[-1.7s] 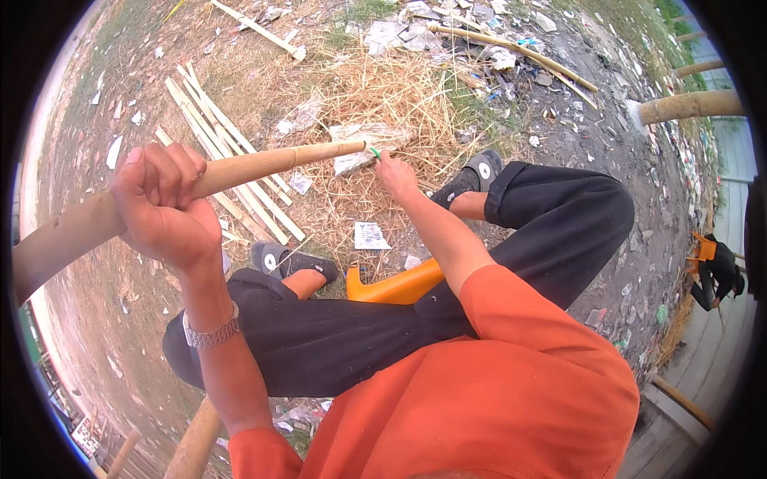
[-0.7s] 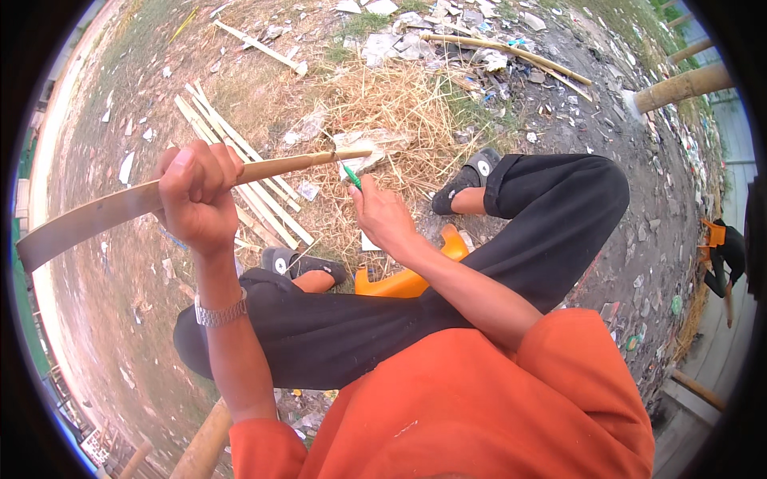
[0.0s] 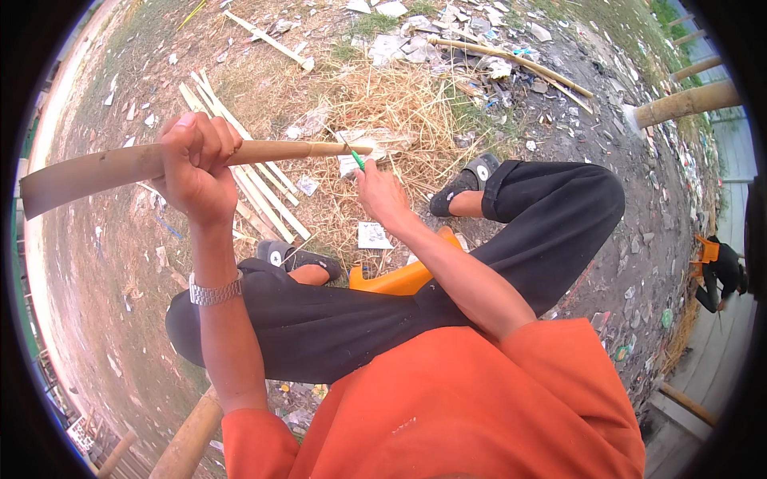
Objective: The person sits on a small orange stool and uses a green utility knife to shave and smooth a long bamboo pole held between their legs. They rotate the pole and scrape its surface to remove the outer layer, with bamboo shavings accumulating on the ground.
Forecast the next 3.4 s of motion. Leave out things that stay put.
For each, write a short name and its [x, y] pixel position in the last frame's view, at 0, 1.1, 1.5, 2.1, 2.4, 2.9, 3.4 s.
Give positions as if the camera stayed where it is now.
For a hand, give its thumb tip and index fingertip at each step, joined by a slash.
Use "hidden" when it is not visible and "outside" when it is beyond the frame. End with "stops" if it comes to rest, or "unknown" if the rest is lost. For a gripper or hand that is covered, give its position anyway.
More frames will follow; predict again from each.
long split bamboo pole: [253, 151] [251, 144] [245, 138] [235, 67] [245, 62] [218, 131] [240, 148]
green utility knife: [357, 159] [369, 162] [326, 136] [323, 103] [329, 102] [321, 132] [358, 162]
left hand: [186, 119]/[189, 161] [177, 112]/[181, 156] [193, 90]/[200, 127] [317, 211]/[308, 184] [318, 200]/[312, 182] [194, 97]/[192, 61] [124, 167]/[174, 85]
right hand: [356, 175]/[369, 176] [367, 173]/[377, 174] [311, 168]/[331, 138] [307, 127]/[321, 120] [311, 127]/[324, 121] [321, 161]/[326, 142] [366, 184]/[374, 181]

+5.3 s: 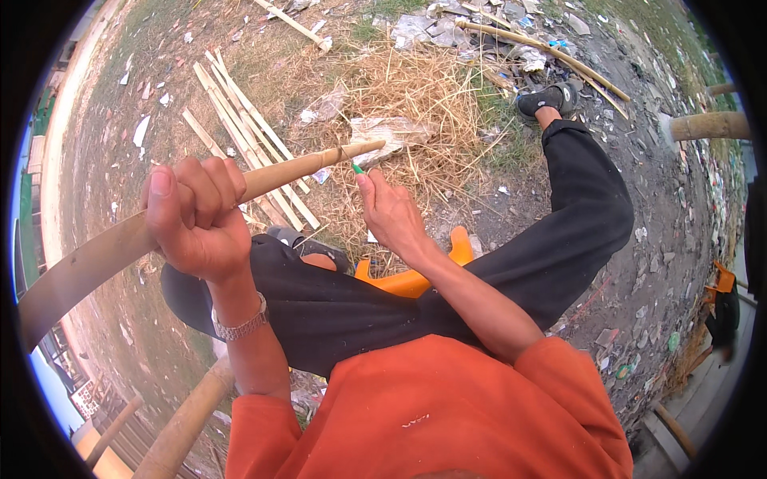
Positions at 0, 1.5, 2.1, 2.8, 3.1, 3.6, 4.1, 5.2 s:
long split bamboo pole: [261, 181] [246, 203] [246, 208] [243, 198] [238, 199] [243, 193] [254, 196] [263, 208]
green utility knife: [357, 169] [360, 170] [347, 170] [371, 163] [369, 162] [376, 162] [405, 160] [362, 169]
left hand: [157, 174]/[185, 225] [158, 194]/[179, 236] [160, 201]/[180, 238] [148, 187]/[170, 230] [139, 189]/[165, 231] [143, 188]/[169, 232] [141, 203]/[176, 241] [172, 217]/[191, 253]
right hand: [364, 178]/[373, 191] [363, 177]/[372, 184] [360, 176]/[369, 186] [371, 169]/[379, 180] [372, 165]/[377, 175] [378, 164]/[384, 177] [407, 165]/[412, 176] [372, 177]/[382, 191]

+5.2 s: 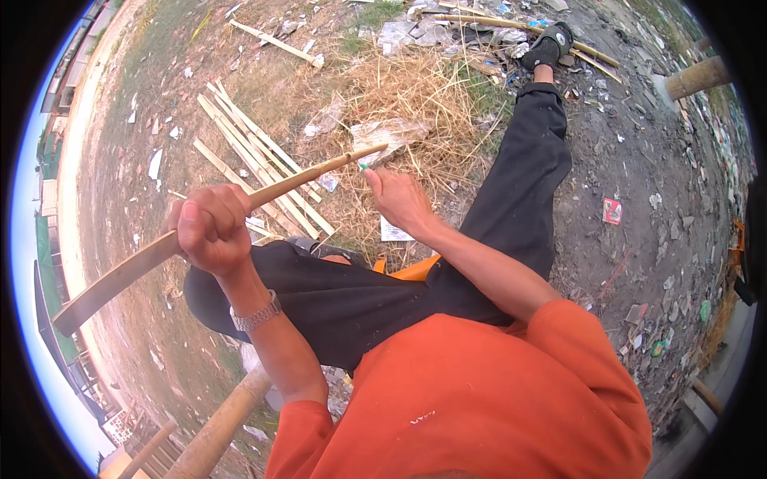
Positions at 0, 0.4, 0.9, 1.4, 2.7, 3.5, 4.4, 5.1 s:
long split bamboo pole: [264, 195] [264, 186] [254, 189] [258, 188] [264, 187] [247, 190] [252, 186] [256, 182]
green utility knife: [363, 168] [397, 169] [365, 160] [381, 162] [402, 168] [338, 171] [351, 161] [351, 163]
left hand: [187, 205]/[204, 240] [183, 198]/[201, 237] [164, 192]/[188, 228] [171, 193]/[192, 231] [176, 192]/[194, 228] [157, 189]/[189, 229] [167, 186]/[192, 225] [175, 179]/[194, 217]
right hand: [372, 173]/[385, 187] [395, 169]/[404, 182] [375, 163]/[378, 183] [387, 164]/[395, 189] [401, 165]/[410, 185] [345, 171]/[373, 205] [360, 165]/[377, 196] [354, 166]/[373, 203]

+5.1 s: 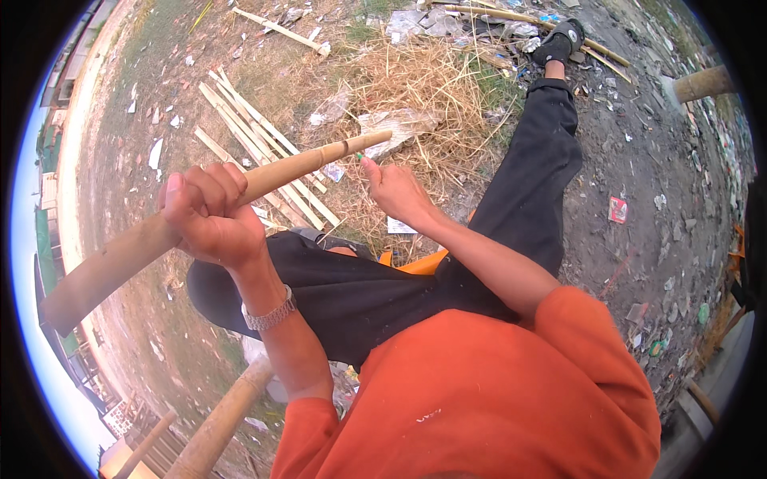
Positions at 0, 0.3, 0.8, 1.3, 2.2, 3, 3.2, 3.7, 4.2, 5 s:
long split bamboo pole: [264, 178] [266, 179] [260, 182] [256, 178] [255, 178] [260, 176] [254, 176] [263, 179] [259, 177] [245, 179]
green utility knife: [360, 156] [371, 156] [361, 154] [368, 150] [375, 146] [399, 147] [377, 139] [375, 145] [381, 141] [422, 147]
left hand: [176, 176]/[197, 217] [179, 175]/[197, 216] [174, 180]/[198, 222] [165, 182]/[188, 221] [157, 180]/[181, 222] [157, 180]/[179, 221] [153, 186]/[177, 225] [159, 196]/[190, 227] [178, 187]/[191, 225] [192, 170]/[200, 203]
right hand: [363, 158]/[382, 197] [370, 158]/[387, 194] [367, 159]/[384, 191] [378, 155]/[391, 182] [381, 148]/[394, 178] [401, 142]/[407, 164] [382, 142]/[392, 171] [386, 142]/[402, 176] [388, 142]/[400, 170] [412, 150]/[425, 156]

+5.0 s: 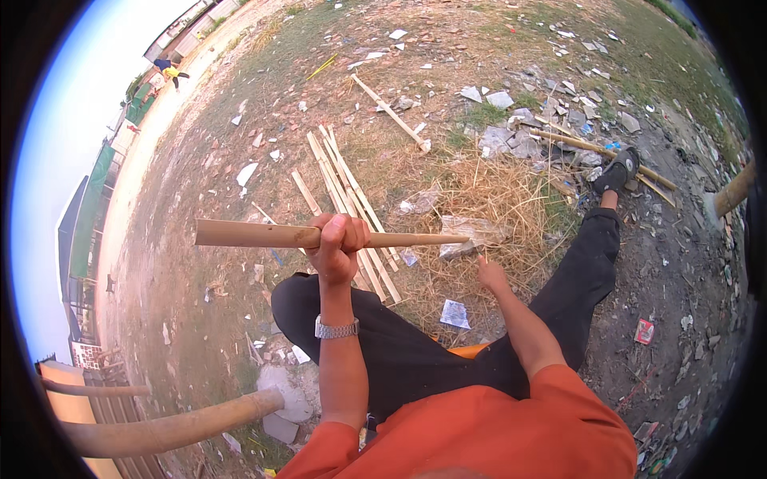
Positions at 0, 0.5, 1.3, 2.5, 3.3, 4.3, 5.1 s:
long split bamboo pole: [374, 239] [373, 245] [378, 242] [374, 241] [372, 247] [382, 247] [385, 251]
green utility knife: [485, 256] [456, 240] [465, 246] [460, 241] [454, 253] [435, 251] [462, 257]
left hand: [339, 217]/[332, 242] [301, 209]/[321, 245] [307, 207]/[314, 245] [328, 208]/[338, 241] [318, 212]/[326, 248] [319, 218]/[322, 253] [322, 220]/[324, 253]
right hand: [476, 257]/[485, 265] [463, 250]/[464, 263] [467, 250]/[470, 261] [465, 248]/[466, 258] [457, 262]/[463, 271] [443, 262]/[449, 274] [459, 261]/[462, 271]

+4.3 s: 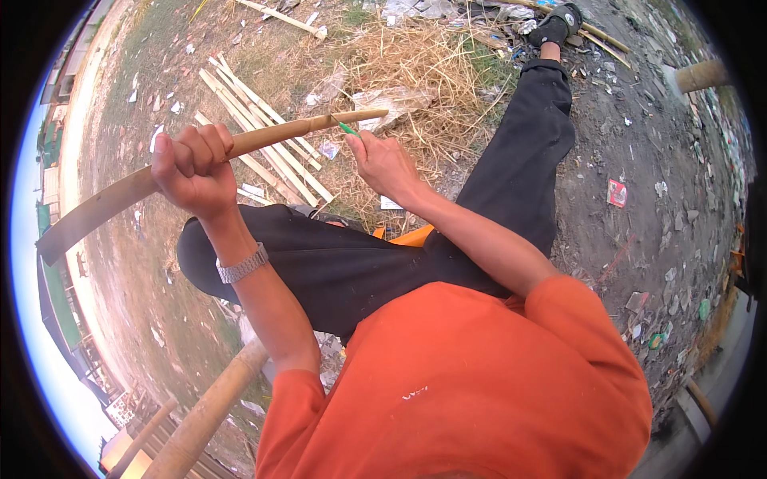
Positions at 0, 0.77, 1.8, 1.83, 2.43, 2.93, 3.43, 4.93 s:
long split bamboo pole: [249, 141] [253, 144] [258, 146] [257, 147] [258, 149] [266, 156] [261, 144] [254, 139]
green utility knife: [346, 129] [384, 130] [384, 123] [383, 123] [408, 127] [382, 129] [402, 127] [404, 127]
left hand: [159, 141]/[184, 179] [162, 142]/[186, 178] [173, 147]/[191, 184] [174, 148]/[192, 184] [175, 151]/[195, 186] [187, 161]/[202, 193] [179, 149]/[195, 184] [156, 135]/[177, 175]
right hand: [358, 139]/[371, 151] [382, 135]/[389, 146] [385, 129]/[397, 139] [385, 130]/[397, 139] [405, 131]/[415, 138] [385, 136]/[395, 141] [395, 138]/[404, 141] [403, 132]/[410, 144]

